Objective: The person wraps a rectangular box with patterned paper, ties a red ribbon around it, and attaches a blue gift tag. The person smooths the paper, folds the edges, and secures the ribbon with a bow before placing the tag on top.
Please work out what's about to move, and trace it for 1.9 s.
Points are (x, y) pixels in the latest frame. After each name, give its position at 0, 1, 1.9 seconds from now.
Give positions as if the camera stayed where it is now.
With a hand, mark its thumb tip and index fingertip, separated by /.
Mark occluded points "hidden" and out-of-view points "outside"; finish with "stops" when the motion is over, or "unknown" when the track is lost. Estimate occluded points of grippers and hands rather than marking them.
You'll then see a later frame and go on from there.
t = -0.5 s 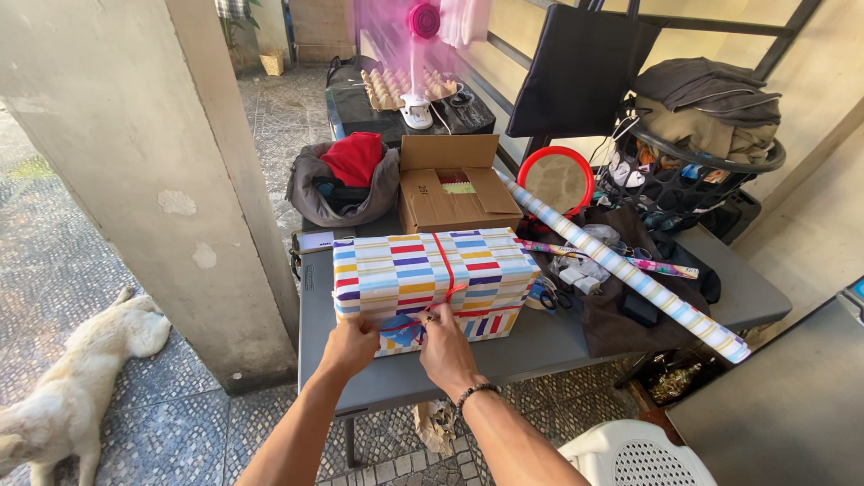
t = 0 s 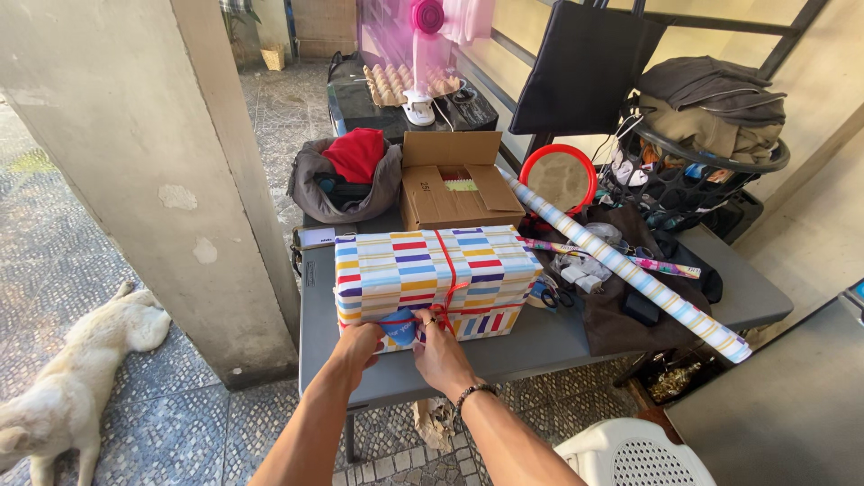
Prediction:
left hand: (382, 331)/(386, 327) (369, 335)/(374, 332) (385, 382)/(325, 339)
right hand: (414, 345)/(414, 311) (430, 356)/(441, 314) (480, 394)/(505, 333)

